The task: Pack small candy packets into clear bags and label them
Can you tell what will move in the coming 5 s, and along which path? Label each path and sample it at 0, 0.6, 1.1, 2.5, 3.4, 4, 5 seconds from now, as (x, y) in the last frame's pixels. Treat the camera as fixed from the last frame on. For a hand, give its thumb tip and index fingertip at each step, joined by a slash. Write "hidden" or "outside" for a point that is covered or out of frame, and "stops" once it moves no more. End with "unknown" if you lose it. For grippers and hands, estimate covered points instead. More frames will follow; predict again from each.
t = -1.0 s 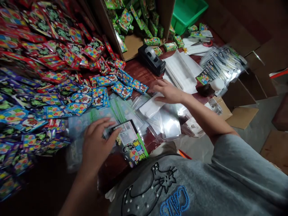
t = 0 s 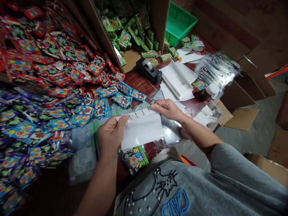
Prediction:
clear printed candy bag: (135, 158) (135, 158) (129, 162) (126, 167) (128, 175) (129, 173) (130, 173)
white label sheet: (141, 127) (142, 119) (143, 108) stops
left hand: (126, 117)/(126, 119) (129, 111)/(128, 111) (122, 147)/(127, 144) (122, 167)/(113, 161) (118, 159)/(119, 157) (122, 158)/(119, 153) (128, 158)/(127, 154)
right hand: (150, 107)/(158, 113) (153, 102)/(154, 103) (130, 140)/(121, 125) (125, 148)/(129, 122) (134, 154)/(129, 124) (134, 154)/(131, 122) (140, 155)/(121, 143)

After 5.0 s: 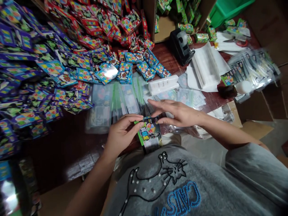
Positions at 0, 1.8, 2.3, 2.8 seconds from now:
clear printed candy bag: (149, 134) outside outside outside
clear printed candy bag: hidden hidden (106, 124) (106, 137)
left hand: (142, 124)/(142, 121) (1, 174)/outside (114, 118)/(106, 111) unknown
right hand: (159, 123)/(145, 104) (113, 135)/(106, 115) (119, 148)/(118, 148) (114, 128)/(107, 117)

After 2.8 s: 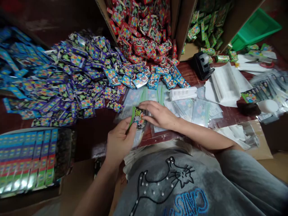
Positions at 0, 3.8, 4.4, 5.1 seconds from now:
clear printed candy bag: (137, 123) (105, 139) stops
blue candy packet: hidden (140, 96) (145, 129) (150, 133)
purple candy packet: hidden (160, 106) (166, 120) (164, 133)
right hand: (143, 118)/(139, 110) (155, 116)/(157, 97) (164, 128)/(159, 112) (163, 141)/(158, 125)

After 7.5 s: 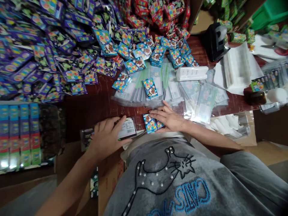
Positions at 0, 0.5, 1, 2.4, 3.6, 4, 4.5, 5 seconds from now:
clear printed candy bag: (110, 133) (123, 129) (131, 124) (156, 99) (165, 102) stops
purple candy packet: (159, 123) (158, 124) (158, 120) (181, 97) hidden hidden hidden hidden
red candy packet: hidden hidden hidden hidden hidden (193, 73) (193, 104) hidden
green candy packet: hidden hidden hidden hidden hidden (232, 64) (206, 101) (205, 101)
left hand: (128, 137)/(124, 118) (139, 133)/(132, 114) (144, 131)/(141, 112) (166, 109)/(164, 87) (168, 30)/(167, 18) (190, 72)/(185, 67) (188, 107)/(203, 94) (204, 108)/(207, 86)
right hand: (155, 132)/(148, 116) (151, 134)/(145, 118) (163, 128)/(156, 113) (182, 109)/(178, 89) (219, 16)/(235, 8) (226, 75)/(232, 61) (200, 112)/(212, 89) (209, 94)/(206, 94)

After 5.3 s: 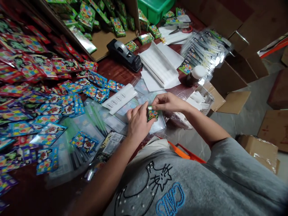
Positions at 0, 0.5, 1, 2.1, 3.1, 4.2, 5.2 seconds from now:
clear printed candy bag: (107, 150) (107, 150) (107, 150) (107, 150) (113, 153) (99, 171) (98, 160)
red candy packet: hidden hidden (136, 117) (142, 106) (122, 126) (110, 151) hidden
green candy packet: (153, 114) (148, 114) (151, 105) (160, 108) (129, 124) (112, 147) (89, 139)
left hand: (154, 118)/(147, 102) (149, 114)/(145, 105) (129, 118)/(122, 104) (144, 111)/(139, 101) (122, 156)/(104, 143) (110, 174)/(90, 161) (111, 150)/(71, 146)
right hand: (152, 110)/(153, 108) (152, 108)/(152, 110) (154, 119)/(153, 105) (157, 119)/(153, 96) (132, 137)/(120, 121) (125, 153)/(98, 148) (104, 147)/(89, 131)

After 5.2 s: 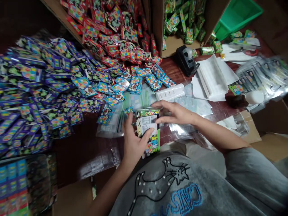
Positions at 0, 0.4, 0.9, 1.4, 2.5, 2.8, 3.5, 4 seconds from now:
white label sheet: (171, 93) (171, 93) (171, 93) (171, 93) (166, 96) (167, 92) (165, 87) (165, 87)
clear printed candy bag: (148, 132) (149, 132) (150, 131) (155, 131) (158, 120) (158, 120) (158, 120) (159, 131)
left hand: (151, 130)/(132, 112) (151, 128)/(140, 117) (138, 121)/(137, 116) (151, 117)/(148, 118) (163, 88)/(159, 81) (164, 84)/(159, 79) (154, 99)/(151, 91) (155, 116)/(153, 114)
right hand: (157, 124)/(149, 108) (159, 120)/(157, 111) (156, 120)/(152, 114) (157, 116)/(159, 117) (173, 85)/(171, 86) (174, 76)/(172, 79) (180, 81)/(182, 61) (163, 114)/(162, 93)

